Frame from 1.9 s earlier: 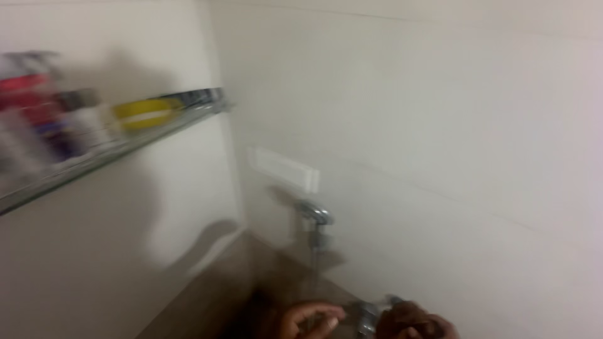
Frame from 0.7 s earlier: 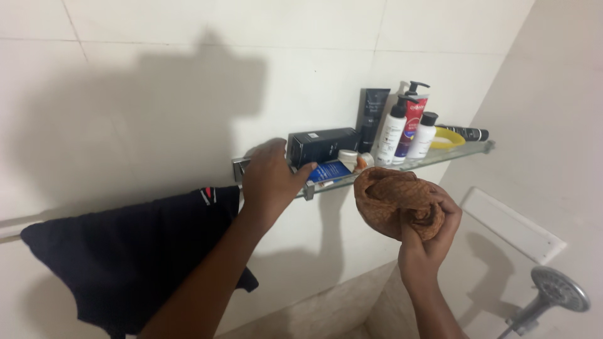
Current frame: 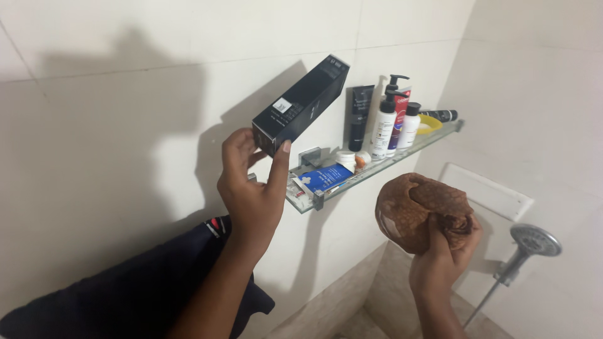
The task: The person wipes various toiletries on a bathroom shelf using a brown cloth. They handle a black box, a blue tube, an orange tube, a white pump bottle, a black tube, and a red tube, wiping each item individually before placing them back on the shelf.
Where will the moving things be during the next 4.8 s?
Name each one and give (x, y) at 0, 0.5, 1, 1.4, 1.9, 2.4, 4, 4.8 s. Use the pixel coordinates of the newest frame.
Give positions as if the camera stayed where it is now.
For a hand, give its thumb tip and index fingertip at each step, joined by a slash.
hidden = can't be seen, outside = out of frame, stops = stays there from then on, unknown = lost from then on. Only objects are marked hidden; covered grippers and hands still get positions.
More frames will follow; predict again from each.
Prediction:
brown cloth: (419, 209) (461, 203) (469, 218) (458, 233) (459, 276) (454, 270) (545, 282) (426, 278)
black box: (301, 104) (363, 176) (417, 223) (449, 247) (433, 235) (439, 221) (508, 261) (399, 237)
left hand: (287, 145)/(259, 129) (348, 208)/(332, 169) (400, 220)/(383, 197) (427, 208)/(444, 203) (426, 192)/(413, 197) (432, 190)/(430, 196) (501, 230)/(456, 148) (381, 248)/(412, 249)
right hand: (435, 218)/(462, 206) (464, 221)/(506, 206) (502, 221)/(504, 201) (454, 263)/(470, 207) (470, 294)/(468, 257) (455, 304)/(457, 248) (510, 285)/(545, 247) (388, 310)/(380, 264)

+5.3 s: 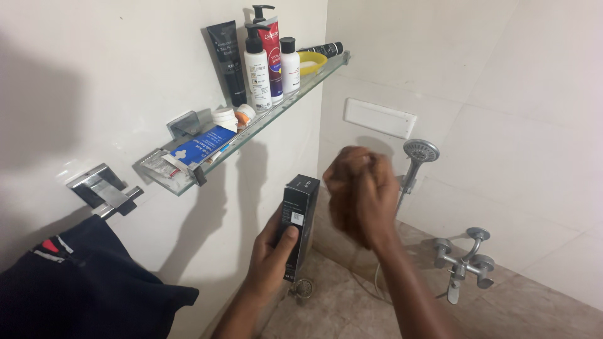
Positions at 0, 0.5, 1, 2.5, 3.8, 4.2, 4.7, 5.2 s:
brown cloth: (347, 193) (320, 206) (307, 222) (404, 214) (369, 185) (358, 258) (258, 132) outside
black box: (298, 224) (306, 256) (287, 192) (320, 209) (356, 232) (306, 207) (233, 125) hidden
left hand: (296, 229)/(296, 204) (316, 234)/(313, 218) (271, 184)/(296, 188) (294, 194)/(312, 194) (343, 204)/(332, 178) (277, 190)/(291, 165) (198, 155)/(110, 77) unknown
right hand: (360, 164)/(349, 160) (311, 206)/(316, 187) (314, 257)/(307, 229) (415, 222)/(414, 202) (380, 216)/(366, 190) (351, 262)/(345, 207) (273, 140)/(258, 97) unknown

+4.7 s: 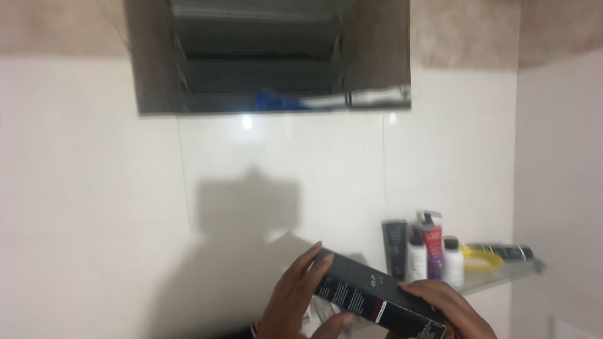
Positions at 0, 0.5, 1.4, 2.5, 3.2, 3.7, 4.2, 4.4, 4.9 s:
brown cloth: (390, 309) (325, 161) outside outside outside outside outside outside outside
black box: (377, 297) (281, 97) hidden hidden hidden hidden hidden hidden hidden
blue tube with white cap: hidden hidden (363, 303) (373, 303) outside outside outside outside outside
left hand: (347, 307)/(325, 255) (256, 112)/(241, 84) (361, 302)/(350, 293) (394, 313)/(381, 303) outside outside outside outside outside
right hand: (408, 322)/(405, 283) (301, 111)/(302, 84) outside outside outside outside outside outside outside

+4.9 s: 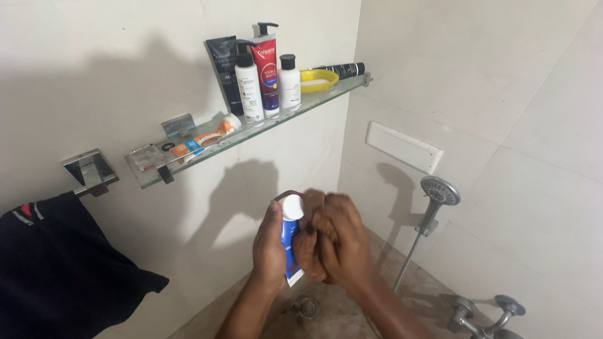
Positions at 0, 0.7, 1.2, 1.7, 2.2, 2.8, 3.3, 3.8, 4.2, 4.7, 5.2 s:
brown cloth: (311, 240) (307, 202) (334, 214) (342, 217) (314, 190) (307, 212) (270, 200) (244, 201) (231, 243) (246, 296) (280, 225)
blue tube with white cap: (290, 240) (299, 252) (301, 234) (300, 228) (305, 236) (286, 229) (263, 244) (231, 246) (215, 231) (244, 250) (247, 229)
left hand: (274, 205)/(302, 196) (284, 204)/(301, 187) (286, 195)/(308, 185) (279, 187)/(305, 182) (291, 195)/(300, 177) (268, 193)/(290, 183) (248, 199)/(270, 183) (213, 198)/(245, 192) (203, 214)/(230, 199) (221, 210)/(254, 221) (228, 205)/(262, 204)
right hand: (332, 227)/(323, 206) (318, 230)/(308, 211) (346, 228)/(334, 196) (362, 225)/(352, 192) (321, 220)/(308, 193) (314, 232)/(303, 215) (277, 232)/(261, 206) (243, 228)/(239, 193) (232, 273)/(234, 243) (257, 256)/(262, 239) (274, 242)/(289, 213)

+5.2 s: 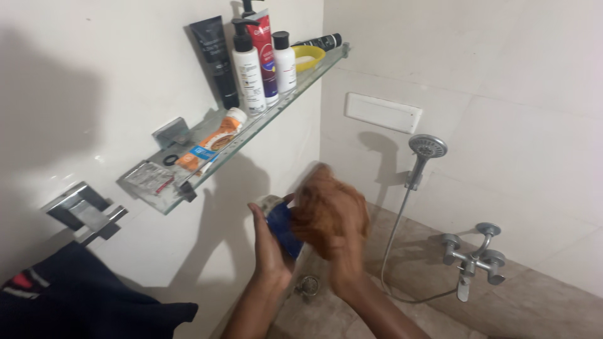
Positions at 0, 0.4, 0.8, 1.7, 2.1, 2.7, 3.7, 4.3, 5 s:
brown cloth: (325, 212) (308, 209) (349, 236) (356, 214) (366, 219) (379, 208) (368, 217) (380, 232) (390, 185)
blue tube with white cap: (282, 226) (291, 220) (302, 213) (340, 208) (350, 192) (342, 203) (344, 198) (356, 200) (372, 222)
left hand: (255, 206)/(289, 196) (273, 208)/(304, 190) (283, 194)/(311, 185) (329, 193)/(348, 183) (336, 183)/(364, 174) (330, 191)/(345, 178) (331, 182)/(355, 175) (337, 189)/(357, 187) (354, 192)/(362, 168)
right hand: (327, 230)/(328, 198) (302, 258)/(299, 224) (352, 229)/(348, 224) (354, 200)/(346, 179) (367, 226)/(359, 210) (386, 197)/(375, 185) (380, 196)/(367, 185) (379, 216)/(378, 206) (386, 202)/(373, 179)

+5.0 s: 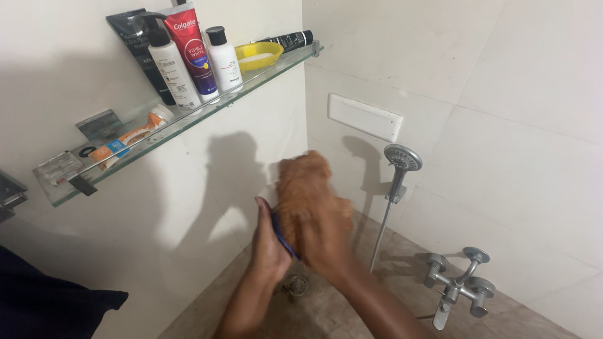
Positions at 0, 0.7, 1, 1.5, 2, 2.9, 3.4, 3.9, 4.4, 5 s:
brown cloth: (309, 198) (307, 244) (285, 250) (293, 259) (311, 272) (299, 286) (315, 278) (315, 286) (311, 281) (318, 280)
blue tube with white cap: (282, 235) (273, 241) (266, 286) (259, 303) (268, 261) (280, 246) (284, 236) (277, 249) (278, 252) (277, 261)
left hand: (259, 201)/(288, 176) (240, 205)/(286, 198) (271, 216)/(293, 223) (297, 239)/(305, 256) (258, 221)/(285, 232) (282, 230)/(272, 209) (281, 243)/(280, 229) (288, 240)/(291, 232) (270, 224)/(295, 227) (266, 220)/(287, 227)
right hand: (300, 215)/(292, 189) (316, 208)/(315, 184) (283, 238)/(278, 205) (318, 204)/(299, 200) (305, 224)/(305, 212) (293, 233)/(307, 220) (298, 228)/(308, 216) (293, 234)/(289, 208) (285, 247)/(288, 209) (296, 228)/(291, 208)

